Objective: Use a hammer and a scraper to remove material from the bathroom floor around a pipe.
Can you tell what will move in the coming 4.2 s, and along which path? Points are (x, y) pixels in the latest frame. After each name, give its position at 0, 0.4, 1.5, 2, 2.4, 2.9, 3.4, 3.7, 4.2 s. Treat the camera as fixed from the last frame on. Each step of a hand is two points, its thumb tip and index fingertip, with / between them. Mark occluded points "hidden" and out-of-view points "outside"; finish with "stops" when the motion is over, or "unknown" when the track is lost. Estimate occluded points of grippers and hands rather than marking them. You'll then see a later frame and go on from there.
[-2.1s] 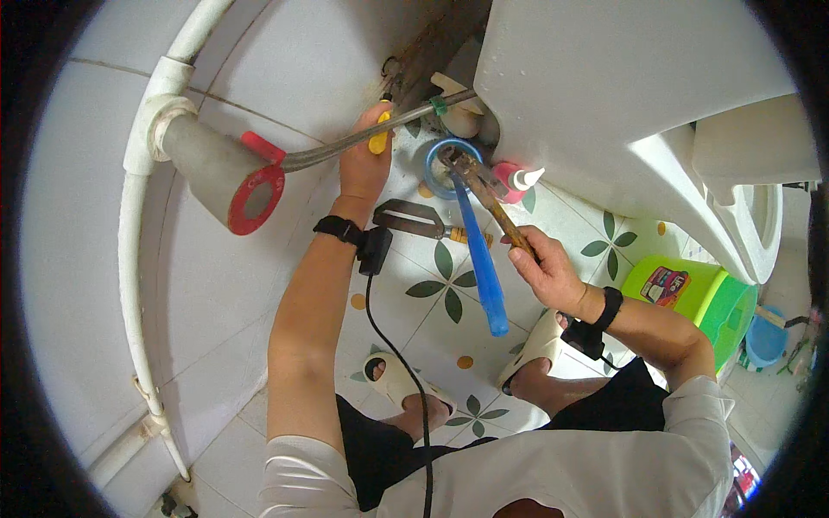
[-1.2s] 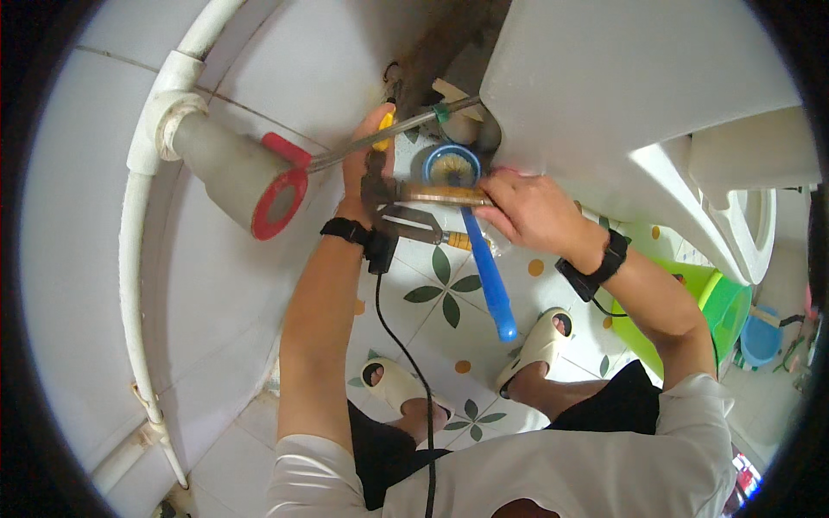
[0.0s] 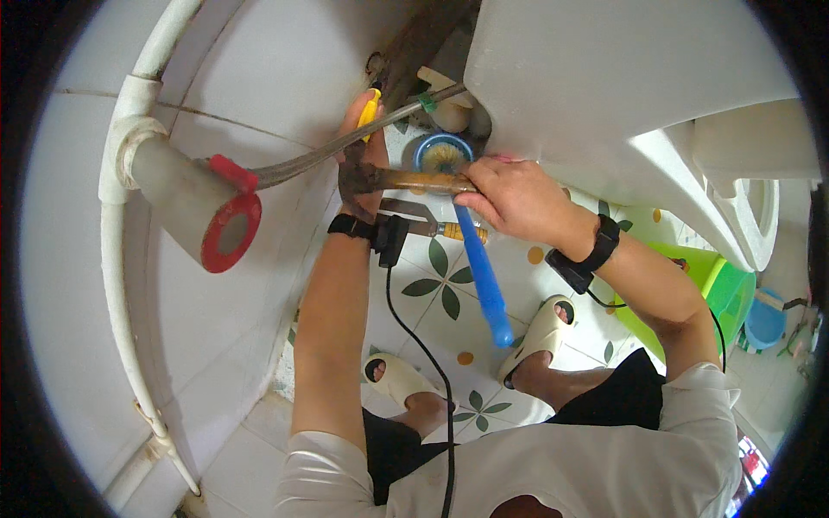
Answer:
claw hammer with wooden handle: (422, 183) (438, 195) (476, 208) (465, 207) (468, 212) (467, 204) (460, 144) (456, 120) (462, 139)
small yellow-handled tool: (370, 110) (383, 133) (347, 22) (367, 43) (366, 49) hidden hidden hidden (359, 51)
left hand: (384, 112)/(373, 93) (396, 134)/(390, 120) (355, 36)/(355, 36) (380, 59)/(364, 54) (377, 59)/(366, 49) (387, 57)/(365, 49) (386, 81)/(370, 71) (386, 85)/(375, 71) (370, 78)/(353, 68)
right hand: (463, 201)/(474, 180) (482, 219)/(486, 203) (501, 246)/(497, 241) (496, 248)/(491, 242) (498, 251)/(492, 242) (497, 248)/(493, 244) (493, 191)/(489, 190) (484, 173)/(487, 173) (493, 191)/(494, 197)

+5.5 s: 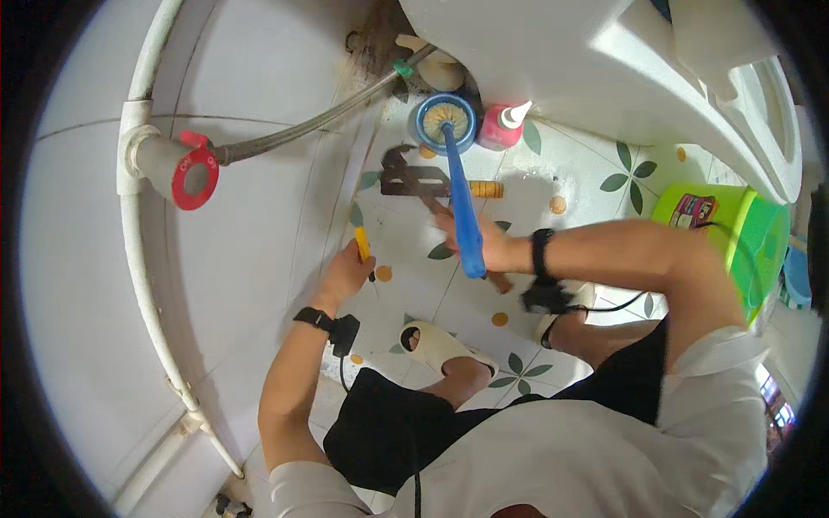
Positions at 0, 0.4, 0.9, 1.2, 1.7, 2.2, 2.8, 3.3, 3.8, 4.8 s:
claw hammer with wooden handle: (438, 211) (389, 98) (381, 89) (365, 88) (378, 93) (382, 100) (378, 106) (378, 101) (390, 103) (390, 99)
small yellow-handled tool: (363, 245) (380, 264) (389, 261) stops
left hand: (373, 259)/(364, 251) (386, 277)/(377, 272) (394, 275)/(384, 273) (394, 276)/(384, 273) (393, 274)/(384, 272) stops
right hand: (444, 225)/(448, 229) (393, 117)/(400, 127) (390, 123)/(391, 133) (390, 120)/(397, 125) (391, 120)/(399, 128) (391, 117)/(397, 126) (391, 124)/(395, 137) (388, 123)/(394, 135) (393, 122)/(397, 130) (391, 115)/(400, 122)

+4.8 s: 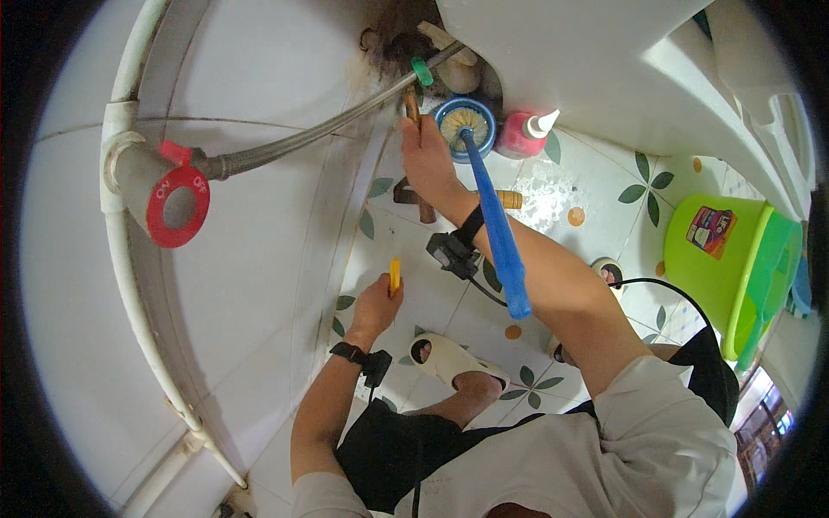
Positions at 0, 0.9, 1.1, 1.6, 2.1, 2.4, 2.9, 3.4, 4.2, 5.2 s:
claw hammer with wooden handle: (413, 110) (411, 111) (415, 109) (413, 119) (421, 249) (423, 272) stops
small yellow-handled tool: (395, 273) (394, 275) (393, 273) (398, 274) (416, 300) (419, 310) (409, 309) stops
metal scraper with wooden handle: (464, 197) (464, 197) (464, 197) (464, 197) (464, 197) (464, 197) (457, 205) (364, 166) (386, 114) (385, 102)
left hand: (402, 285)/(388, 287) (400, 288)/(389, 287) (400, 286)/(388, 286) (401, 288)/(392, 282) (402, 298)/(403, 291) (403, 307)/(402, 303) (394, 289)/(390, 277) (192, 364)/(182, 343) (203, 358)/(177, 322) (237, 388)/(205, 348)
right hand: (402, 124)/(411, 132) (406, 124)/(413, 134) (409, 124)/(416, 133) (408, 138)/(418, 145) (440, 267)/(440, 255) (442, 285)/(436, 272) (475, 222)/(477, 207) (358, 184)/(363, 191) (372, 129)/(370, 146) (383, 123)/(372, 137)

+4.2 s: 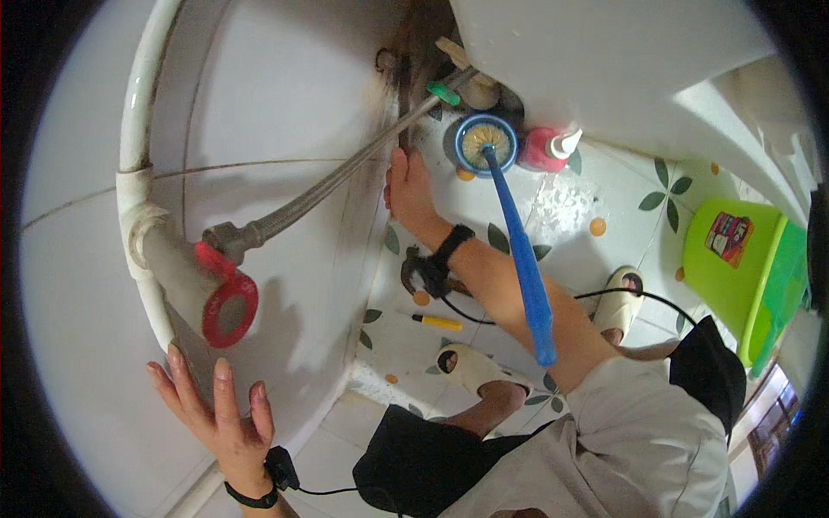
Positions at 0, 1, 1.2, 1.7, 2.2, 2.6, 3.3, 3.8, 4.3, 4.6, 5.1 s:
metal scraper with wooden handle: (404, 137) (401, 122) (406, 119) (410, 96) (419, 92) (403, 92) (414, 102) (397, 120) (404, 111) (410, 110) (422, 110)
left hand: (242, 387)/(217, 359) (276, 413)/(245, 380) (275, 414)/(243, 380) (277, 405)/(253, 374) (270, 402)/(247, 369) (266, 401)/(244, 368) (256, 403)/(236, 365) (249, 403)/(231, 363) (248, 407)/(230, 367) (249, 396)/(236, 357) unknown
right hand: (391, 151)/(390, 167) (401, 143)/(391, 157) (403, 143)/(394, 154) (403, 115)/(395, 140) (407, 113)/(396, 137) (399, 113)/(389, 138) (400, 112)/(390, 136) (396, 139)/(387, 156) (395, 126)/(386, 149) (399, 127)/(388, 148) (406, 128)/(396, 151)

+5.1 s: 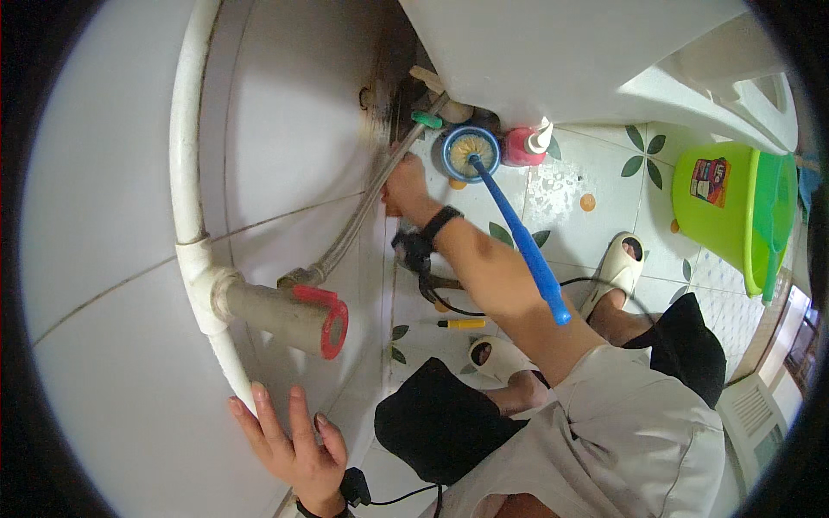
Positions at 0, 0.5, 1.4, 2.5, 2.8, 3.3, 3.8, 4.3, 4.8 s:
metal scraper with wooden handle: (400, 136) (377, 159) (387, 161) (372, 178) (386, 162) (383, 158) (377, 156) (379, 147) (376, 141)
right hand: (389, 153)/(384, 176) (378, 165)/(369, 187) (384, 174)/(379, 196) (377, 193)/(371, 219) (382, 182)/(378, 204) (378, 175)/(371, 192) (373, 176)/(369, 193) (375, 170)/(372, 186) (377, 156)/(377, 171)

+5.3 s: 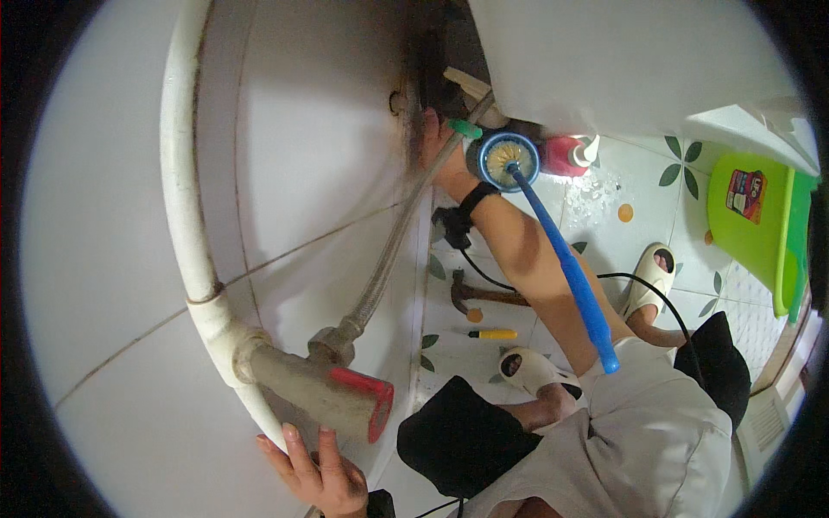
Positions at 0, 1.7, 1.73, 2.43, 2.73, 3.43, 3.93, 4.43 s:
metal scraper with wooden handle: (429, 98) (436, 118) (436, 117) (439, 108) (428, 124) (425, 111) (433, 108) (436, 120)
left hand: (324, 459)/(322, 426) (334, 462)/(333, 429) (333, 461)/(333, 428) (334, 462)/(335, 427) (328, 460)/(328, 424) (332, 457)/(330, 425) (335, 452)/(332, 423) (340, 451)/(343, 421)
right hand: (419, 122)/(421, 132) (430, 137)/(432, 138) (431, 136)/(432, 136) (427, 132)/(431, 137) (423, 144)/(424, 157) (420, 130)/(420, 132) (427, 129)/(431, 124) (430, 135)/(433, 160)

